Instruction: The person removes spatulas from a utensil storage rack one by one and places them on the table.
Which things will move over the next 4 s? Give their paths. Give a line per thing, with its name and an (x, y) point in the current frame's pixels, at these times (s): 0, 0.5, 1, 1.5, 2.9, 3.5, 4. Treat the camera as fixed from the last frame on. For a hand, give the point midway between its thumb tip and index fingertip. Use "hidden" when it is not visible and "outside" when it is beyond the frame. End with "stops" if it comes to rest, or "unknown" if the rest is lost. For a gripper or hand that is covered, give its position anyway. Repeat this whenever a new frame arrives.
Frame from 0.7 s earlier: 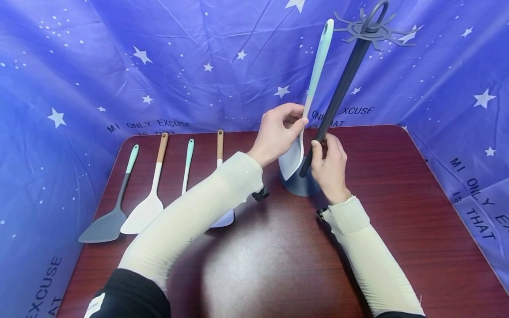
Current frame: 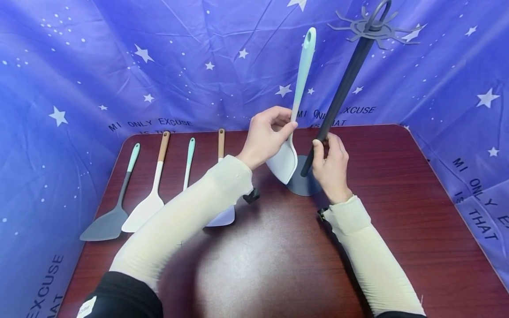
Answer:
white spatula with mint handle: (293, 122) (284, 128) (274, 139) (266, 149) (254, 168) (253, 170) (253, 172)
left hand: (303, 119) (293, 127) (282, 139) (275, 146) (262, 160) (261, 163) (260, 165)

